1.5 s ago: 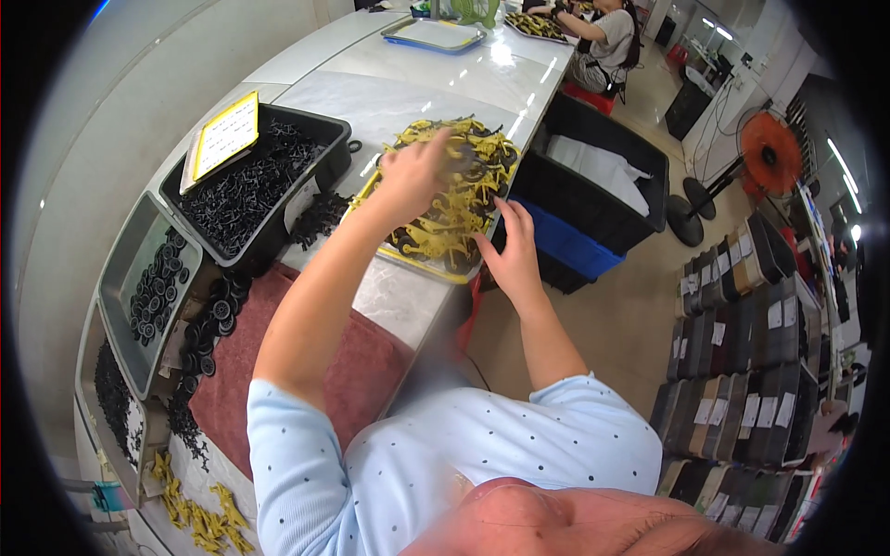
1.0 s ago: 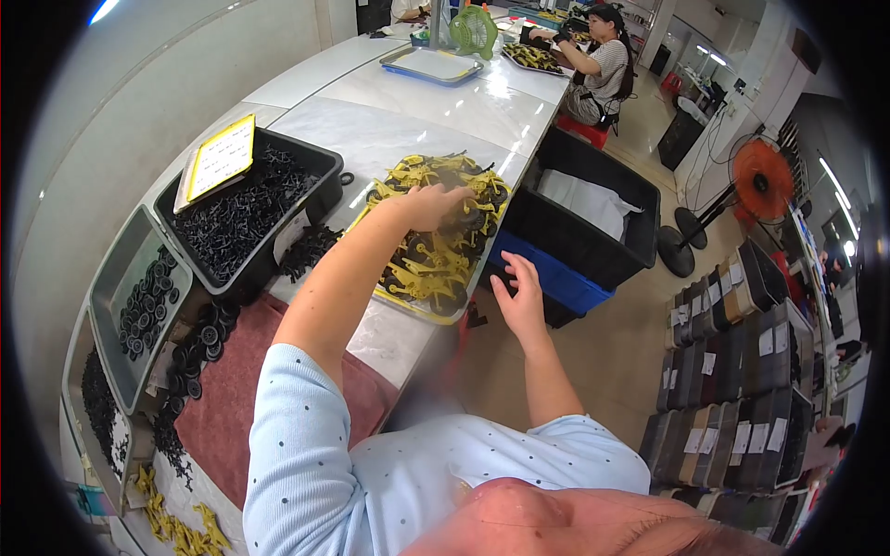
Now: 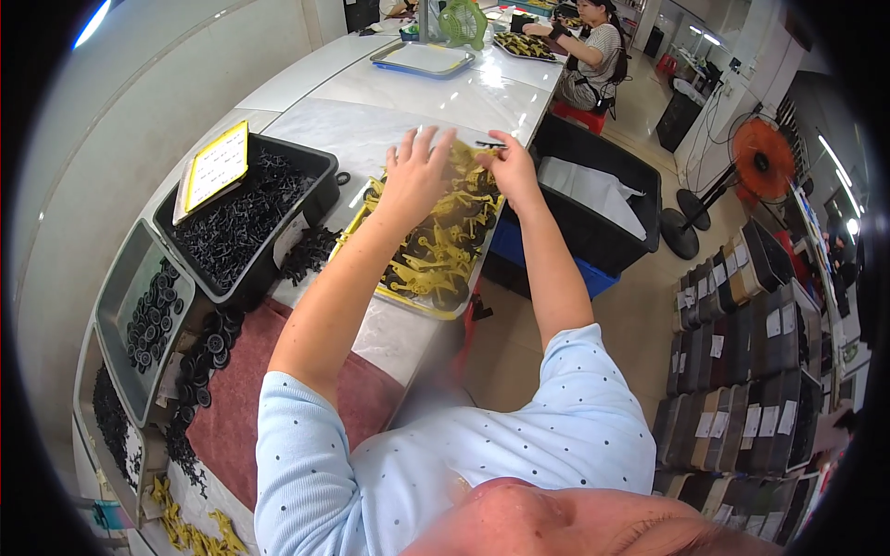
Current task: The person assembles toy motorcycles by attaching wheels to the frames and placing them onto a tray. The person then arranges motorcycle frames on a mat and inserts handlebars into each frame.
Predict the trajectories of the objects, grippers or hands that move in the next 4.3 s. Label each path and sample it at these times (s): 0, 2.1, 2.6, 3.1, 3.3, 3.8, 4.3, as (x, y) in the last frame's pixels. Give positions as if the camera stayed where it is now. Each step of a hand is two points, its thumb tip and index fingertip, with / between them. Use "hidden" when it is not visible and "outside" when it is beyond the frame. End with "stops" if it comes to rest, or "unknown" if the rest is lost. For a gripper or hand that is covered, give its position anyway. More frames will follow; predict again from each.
yellow motorcycle frame half: hidden (232, 550) outside (233, 513) (239, 512) (239, 503) (234, 518)
left hand: (436, 177)/(448, 134) (262, 548)/(230, 554) outside (262, 518)/(230, 513) (265, 509)/(230, 502) (255, 504)/(235, 486) (251, 526)/(220, 501)

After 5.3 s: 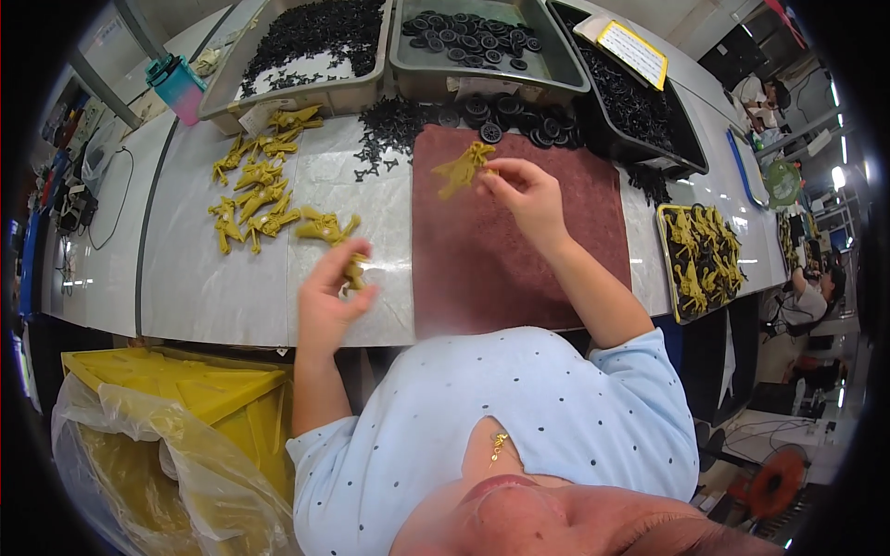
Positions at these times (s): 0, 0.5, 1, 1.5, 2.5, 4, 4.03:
yellow motorcycle frame half: (325, 228) (325, 228) (371, 228) (432, 202) (428, 251) (549, 177) (549, 177)
left hand: (378, 288)/(361, 242) (322, 258)/(340, 227) (386, 235)/(379, 219) (413, 264)/(400, 182) (442, 265)/(441, 220) (275, 168)/(266, 153) (276, 164)/(264, 151)
right hand: (488, 177)/(487, 168) (480, 188)/(477, 180) (436, 240)/(421, 206) (447, 226)/(451, 222) (502, 255)/(502, 252) (630, 217)/(631, 211) (623, 215)/(623, 208)

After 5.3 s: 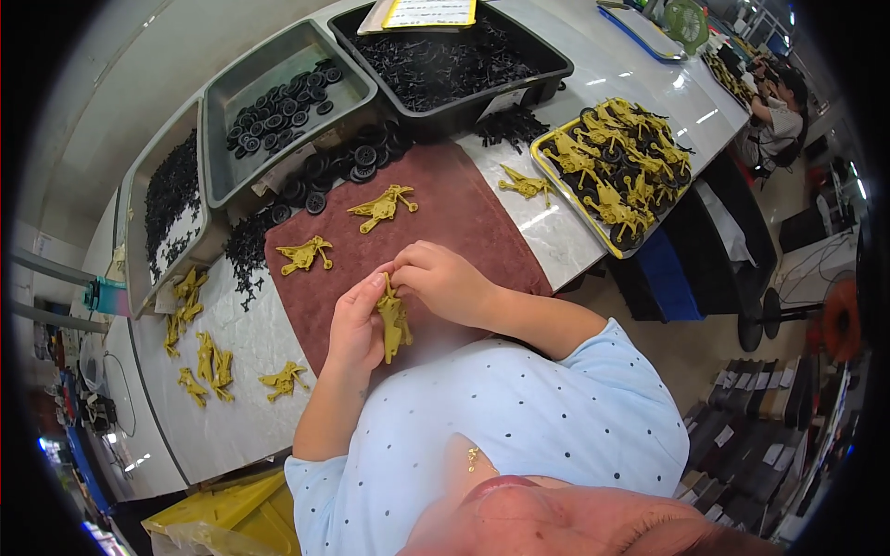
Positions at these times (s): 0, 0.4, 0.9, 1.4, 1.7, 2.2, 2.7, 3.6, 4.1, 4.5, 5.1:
yellow motorcycle frame half: (382, 207) (382, 207) (382, 207) (391, 203) (370, 218) stops
yellow motorcycle frame half: (392, 318) (384, 314) (466, 187) (460, 193) (445, 184) stops
yellow motorcycle frame half: hidden (450, 244) (530, 200) (523, 204) stops
yellow motorcycle frame half: hidden hidden hidden hidden hidden (206, 356) (209, 327) (310, 383) (298, 392) (220, 376) (338, 324)
left hand: (376, 277)/(396, 265) (361, 271)/(381, 268) (465, 160)/(467, 149) (394, 223)/(397, 197) (381, 232)/(378, 206) (233, 329)/(222, 311) (217, 334)/(207, 315) (300, 344)/(313, 342) (277, 353)/(289, 354) (193, 361)/(208, 355) (342, 314)/(339, 301)
right hand: (405, 291)/(397, 281) (489, 219)/(488, 210) (555, 198)/(560, 188) (479, 179)/(459, 169) (461, 167)/(447, 168) (432, 166)/(425, 161) (310, 294)/(284, 290) (324, 357)/(313, 352) (318, 373)/(307, 372) (304, 347)/(311, 337) (378, 397)/(364, 383)

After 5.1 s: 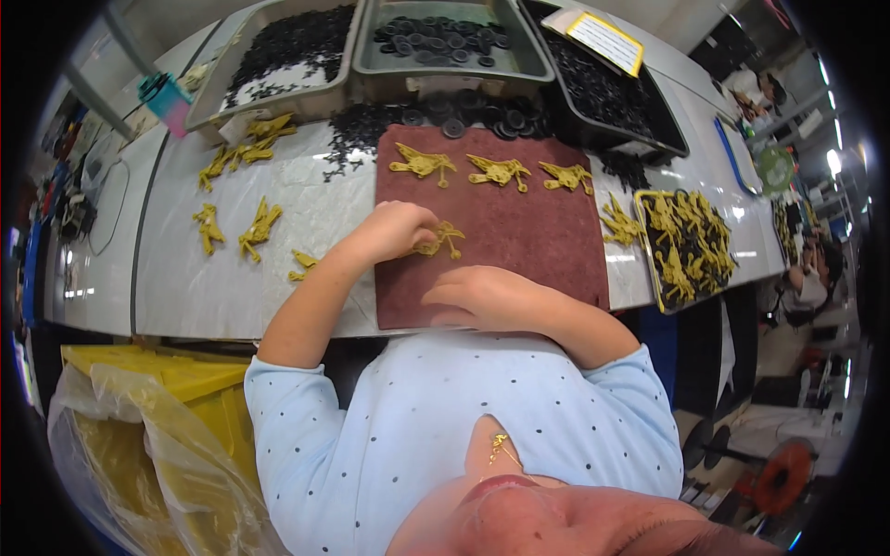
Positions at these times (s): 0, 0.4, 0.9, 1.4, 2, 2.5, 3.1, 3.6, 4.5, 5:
yellow motorcycle frame half: (259, 229) (273, 212) (425, 221) (530, 242) (583, 254) (522, 244) (508, 239) stops
yellow motorcycle frame half: (209, 227) (209, 227) (209, 227) (209, 227) (209, 227) (209, 227) (209, 227) (374, 207) (533, 243) (587, 254)
yellow motorcycle frame half: hidden hidden hidden hidden hidden hidden hidden hidden (590, 286) (626, 259)
left hand: (431, 235)/(432, 222) (282, 213)/(271, 197) (420, 242)/(410, 182) (512, 271)/(515, 249) (566, 270)/(565, 256) (511, 211)/(503, 205) (248, 179)/(229, 171) (366, 191)/(371, 166) (522, 214)/(531, 219) (584, 245)/(585, 237)
right hand: (442, 324)/(431, 305) (452, 307)/(439, 288) (430, 244)/(423, 215) (526, 260)/(535, 247) (588, 268)/(594, 262) (632, 256)/(630, 243) (623, 255)/(623, 240) (538, 246)/(535, 227) (593, 265)/(606, 259) (634, 271)/(638, 274)

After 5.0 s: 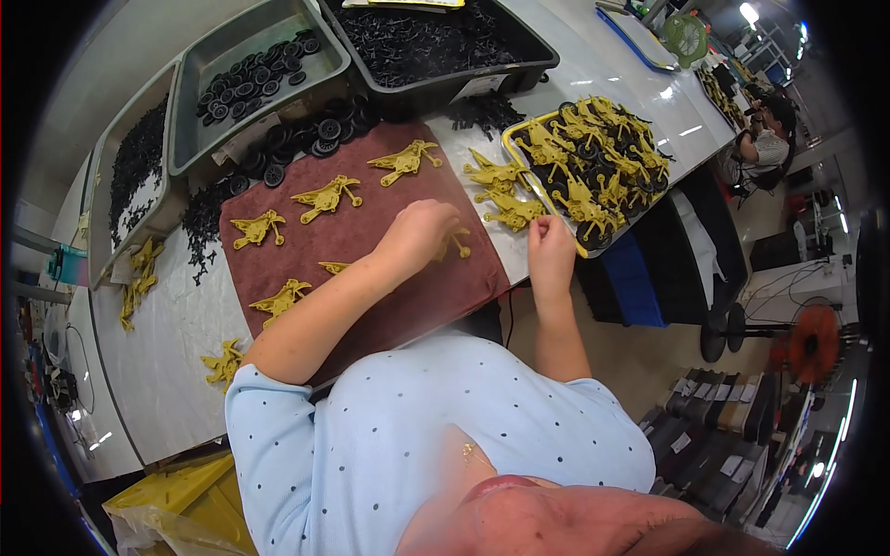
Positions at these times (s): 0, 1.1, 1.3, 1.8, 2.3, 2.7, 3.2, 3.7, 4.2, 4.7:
black toy handlebar: hidden hidden (443, 117) (402, 150) (396, 151) (400, 154) stops
left hand: (452, 227)/(453, 215) (416, 187)/(418, 166) (424, 196)/(421, 174) (423, 208)/(421, 180) (424, 209)/(422, 180) (426, 209)/(422, 180) (425, 209)/(421, 180) (425, 209)/(422, 181) (427, 198)/(424, 177) (445, 266)/(447, 253)
right hand: (535, 222)/(542, 222) (467, 118)/(461, 114) (453, 130)/(444, 120) (419, 156)/(415, 150) (420, 152)/(415, 148) (423, 151)/(420, 148) (431, 153)/(418, 152) (430, 145)/(416, 139) (503, 130)/(492, 128) (495, 112)/(490, 109)

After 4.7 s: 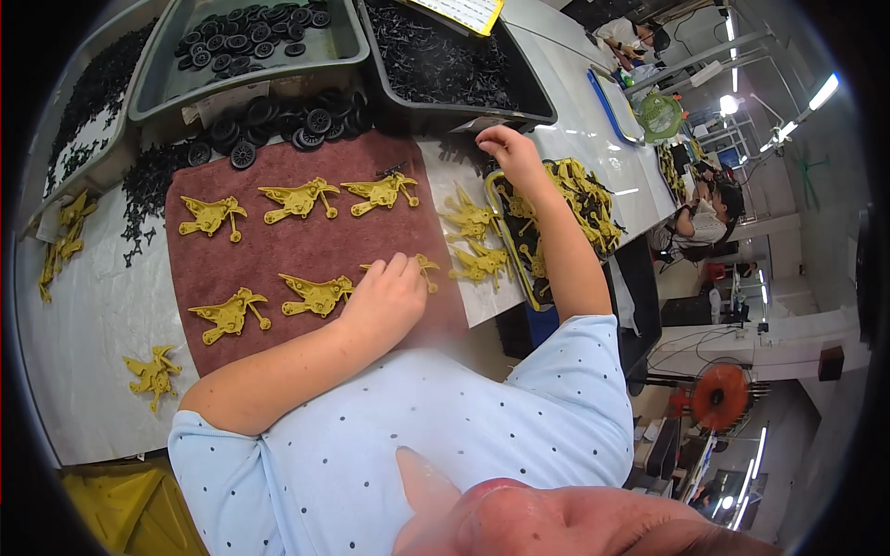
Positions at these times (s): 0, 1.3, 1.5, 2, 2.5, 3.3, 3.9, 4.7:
black toy handlebar: (480, 147) (408, 256) (406, 256) (414, 253) stops
black toy handlebar: hidden hidden hidden (454, 150) (447, 152) (312, 176) (317, 179) (320, 177)
left hand: (407, 299)/(411, 285) (409, 314)/(405, 298) (412, 313)/(404, 299) (393, 289)/(396, 269) (317, 243)/(297, 201) (333, 249)/(313, 208) (332, 249)/(312, 209) unknown
right hand: (482, 149)/(478, 145) (430, 248)/(415, 247) (430, 247)/(412, 248) (456, 145)/(458, 143) (449, 146)/(451, 142) (320, 174)/(313, 167) (334, 173)/(320, 176) (331, 178)/(326, 174)

